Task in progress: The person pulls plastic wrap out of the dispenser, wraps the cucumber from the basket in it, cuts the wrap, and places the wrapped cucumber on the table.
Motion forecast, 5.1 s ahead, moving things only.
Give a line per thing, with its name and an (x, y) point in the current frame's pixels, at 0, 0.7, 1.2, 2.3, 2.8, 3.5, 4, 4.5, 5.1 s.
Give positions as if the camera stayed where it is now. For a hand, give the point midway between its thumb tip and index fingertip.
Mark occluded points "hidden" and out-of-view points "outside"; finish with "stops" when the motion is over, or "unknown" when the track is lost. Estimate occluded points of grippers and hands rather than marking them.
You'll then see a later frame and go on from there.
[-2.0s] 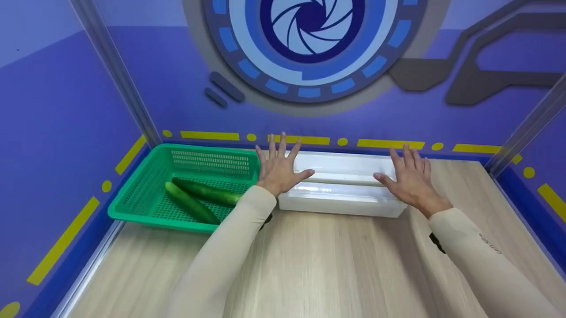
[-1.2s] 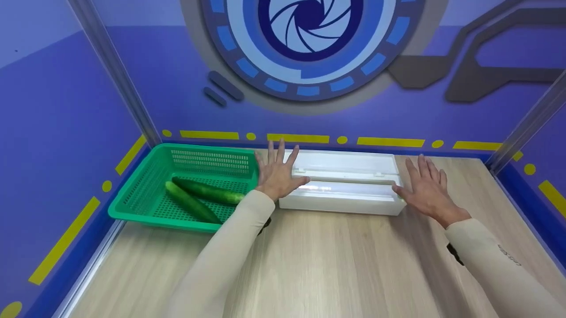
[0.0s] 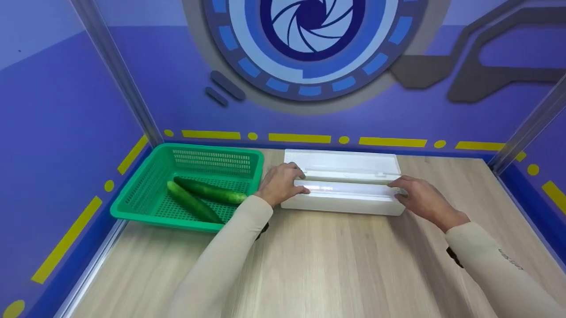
left hand: (310, 188) (306, 192) (304, 183) (304, 188) (306, 192) (305, 179) (303, 172) (303, 167) (299, 171)
right hand: (394, 195) (392, 200) (392, 193) (393, 191) (393, 189) (396, 185) (399, 179) (400, 172) (401, 167)

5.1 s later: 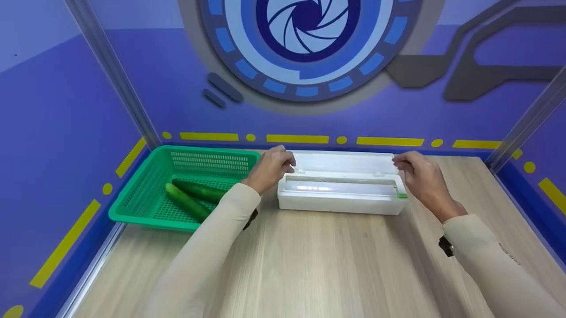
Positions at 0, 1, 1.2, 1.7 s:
left hand: (297, 172) (294, 155) (293, 153) (292, 144)
right hand: (399, 166) (407, 154) (409, 152) (414, 141)

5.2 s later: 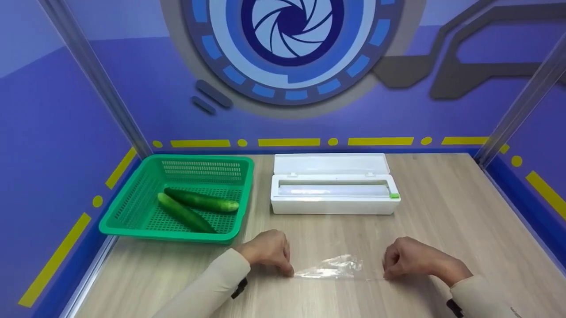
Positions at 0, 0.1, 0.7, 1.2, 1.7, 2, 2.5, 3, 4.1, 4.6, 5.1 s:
right hand: (391, 278) (392, 280) (387, 271) (387, 270) (386, 264) stops

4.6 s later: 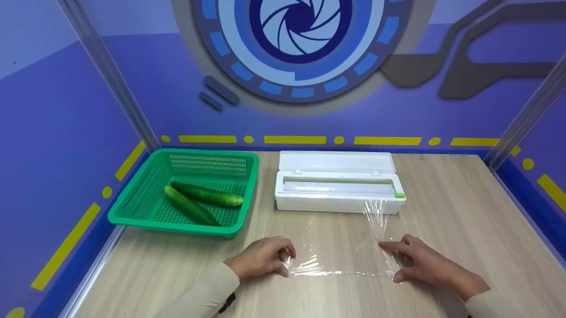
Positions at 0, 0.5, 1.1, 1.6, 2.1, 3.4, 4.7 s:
left hand: (296, 267) (296, 267) (296, 267) (296, 267) (296, 267) (295, 267) (284, 242)

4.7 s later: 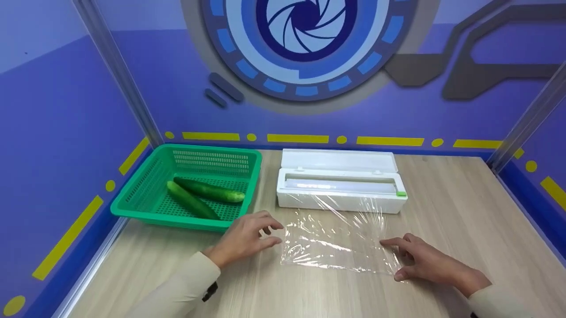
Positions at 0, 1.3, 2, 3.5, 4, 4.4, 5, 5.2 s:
green cucumber with a pale tip: (192, 201) (192, 201) (193, 203) (199, 203) (198, 195) (202, 189) (210, 183) (216, 181)
left hand: (285, 238) (229, 203) (202, 208) (213, 210) (217, 200) (221, 192) (232, 185) (238, 185)

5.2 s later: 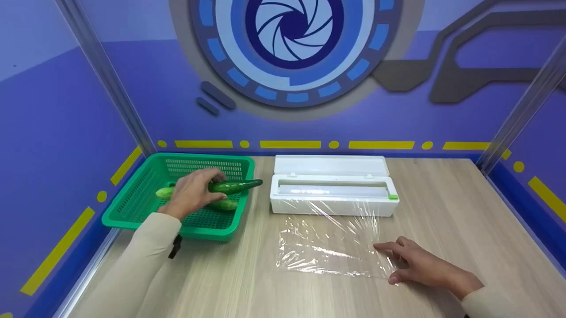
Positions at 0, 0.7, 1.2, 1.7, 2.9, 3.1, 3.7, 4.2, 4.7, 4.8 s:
green cucumber with a pale tip: (209, 189) (236, 190) (261, 200) (285, 207) (325, 239) (330, 244) (336, 250) stops
left hand: (231, 193) (259, 197) (283, 206) (306, 213) (342, 247) (346, 252) (354, 258) stops

